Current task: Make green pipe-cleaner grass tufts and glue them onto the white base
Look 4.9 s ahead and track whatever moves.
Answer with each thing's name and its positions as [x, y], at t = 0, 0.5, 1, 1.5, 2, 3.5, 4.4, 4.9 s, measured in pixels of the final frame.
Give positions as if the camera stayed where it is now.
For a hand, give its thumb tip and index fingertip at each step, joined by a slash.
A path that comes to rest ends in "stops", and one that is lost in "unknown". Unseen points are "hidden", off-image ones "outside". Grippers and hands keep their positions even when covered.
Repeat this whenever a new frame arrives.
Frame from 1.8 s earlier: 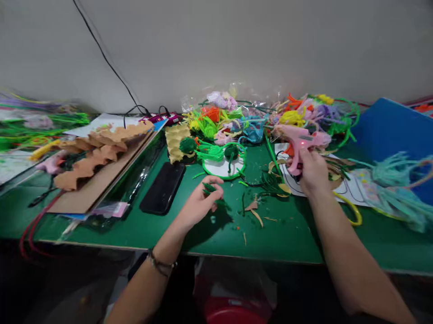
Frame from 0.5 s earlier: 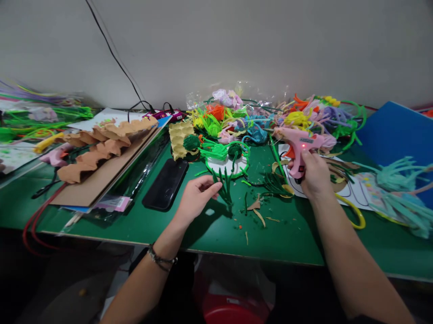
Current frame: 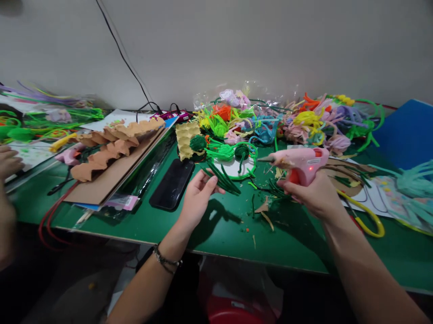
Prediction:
pink hot glue gun: [301, 158] [286, 173] [283, 173] [282, 174] [281, 175] [292, 162] stops
dark green pipe-cleaner grass tuft: [223, 178] [220, 180] [218, 180] [217, 178] [214, 176] [218, 181] [223, 189] [229, 192]
short dark green pipe-cleaner piece: [253, 204] [253, 204] [253, 204] [253, 204] [253, 204] [253, 204] [253, 204] [257, 193]
left hand: [221, 176]/[216, 175] [216, 177]/[213, 176] [215, 176]/[213, 174] [213, 176]/[211, 173] [211, 174]/[208, 172] [216, 178]/[213, 175] [220, 184]/[218, 179] [227, 185]/[218, 187]

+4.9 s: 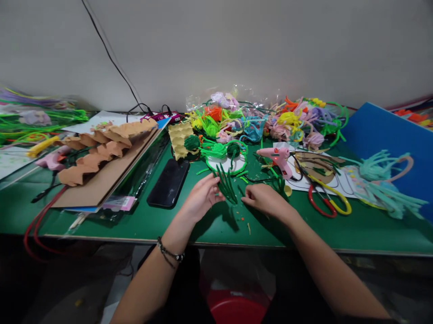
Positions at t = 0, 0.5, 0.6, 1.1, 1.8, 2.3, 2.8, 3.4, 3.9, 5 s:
dark green pipe-cleaner grass tuft: [226, 184] [231, 189] [233, 189] [227, 188] [232, 189] [236, 193] stops
short dark green pipe-cleaner piece: [250, 185] [254, 171] [256, 168] [253, 181] [248, 183] [253, 190] [252, 191] [250, 194] [248, 191] [247, 188]
left hand: [224, 177]/[215, 181] [230, 180]/[225, 183] [231, 181]/[228, 184] [224, 179]/[230, 181] [236, 182]/[238, 180] [240, 184]/[239, 185] [242, 186]/[241, 186] [244, 189]/[242, 190] [244, 187]/[241, 186] [243, 185]/[240, 183]
right hand: [243, 200]/[249, 204] [254, 172]/[247, 175] [252, 174]/[247, 171] [252, 176]/[249, 178] [246, 181]/[245, 181] [249, 188]/[252, 191] [250, 187]/[254, 192] [246, 192]/[248, 195] [244, 187]/[250, 192] [244, 185]/[246, 187]

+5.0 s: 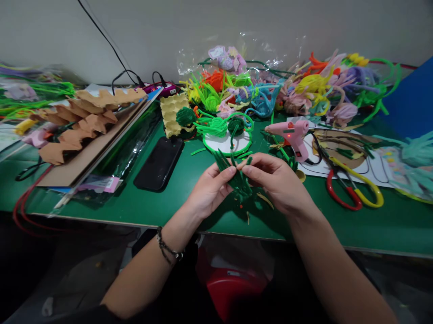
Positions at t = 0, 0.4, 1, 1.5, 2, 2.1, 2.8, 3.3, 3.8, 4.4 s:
dark green pipe-cleaner grass tuft: [234, 178] [224, 165] [223, 165] [248, 194] [247, 193] [247, 189] [243, 198] [249, 205] [240, 203] [240, 203]
left hand: [241, 167]/[238, 164] [231, 162]/[224, 159] [228, 161]/[216, 159] [250, 200]/[246, 204] [257, 197]/[251, 202] [255, 189]/[247, 193] [236, 205]/[237, 214] [249, 213]/[245, 220] [250, 207]/[240, 206] [248, 197]/[238, 186]
right hand: [241, 166]/[245, 170] [248, 167]/[245, 168] [256, 181]/[253, 182] [280, 172]/[263, 174] [286, 186]/[274, 169] [279, 185]/[269, 168] [269, 193]/[253, 178] [254, 198]/[244, 204] [252, 203]/[251, 205] [255, 190]/[250, 193]

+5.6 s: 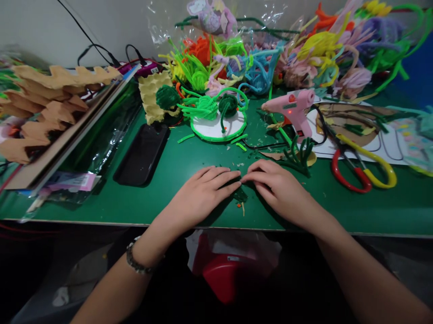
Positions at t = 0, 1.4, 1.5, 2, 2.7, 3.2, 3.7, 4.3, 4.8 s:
left hand: [228, 194]/[241, 184] [237, 191]/[237, 189] [237, 191]/[236, 189] [237, 193]/[234, 195] [239, 194]/[237, 195] [238, 196]/[235, 197] [239, 192]/[236, 195] stops
right hand: [252, 180]/[240, 185] [250, 191]/[249, 192] [250, 190]/[250, 192] [252, 190]/[251, 197] [251, 189]/[254, 194] [250, 190]/[252, 193] [250, 190]/[250, 191] [250, 188]/[249, 189] [270, 174]/[266, 174]

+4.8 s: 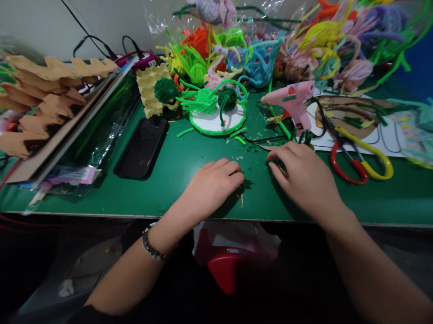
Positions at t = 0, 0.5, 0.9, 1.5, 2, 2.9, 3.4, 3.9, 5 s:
dark green pipe-cleaner grass tuft: [244, 184] [242, 183] [242, 181] [242, 182] [240, 178] [243, 180] [243, 183] [243, 182] [236, 179]
left hand: [239, 184]/[235, 185] [238, 182]/[237, 184] [236, 184]/[238, 178] [236, 183]/[236, 180] [237, 183]/[237, 173] [239, 181]/[238, 180] [239, 180]/[237, 180] [238, 181]/[237, 180] [228, 179]/[232, 173]
right hand: [269, 166]/[265, 166] [249, 183]/[250, 183] [249, 184]/[249, 183] [249, 183]/[249, 184] [249, 183]/[250, 185] [250, 182]/[251, 184] [247, 186]/[252, 187] [247, 184]/[252, 186] [247, 187]/[248, 186]

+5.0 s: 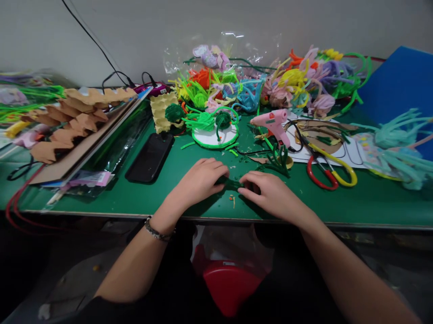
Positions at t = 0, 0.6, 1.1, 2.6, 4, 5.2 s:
dark green pipe-cleaner grass tuft: [229, 184] [228, 180] [224, 177] [200, 154] [199, 158] [220, 153]
left hand: [222, 184]/[226, 179] [225, 184]/[223, 179] [226, 177]/[224, 175] [218, 149]/[224, 158] unknown
right hand: [238, 190]/[239, 190] [237, 184]/[236, 179] [235, 185]/[238, 191] [208, 170]/[208, 182] [205, 174]/[206, 186] [230, 170]/[227, 187]

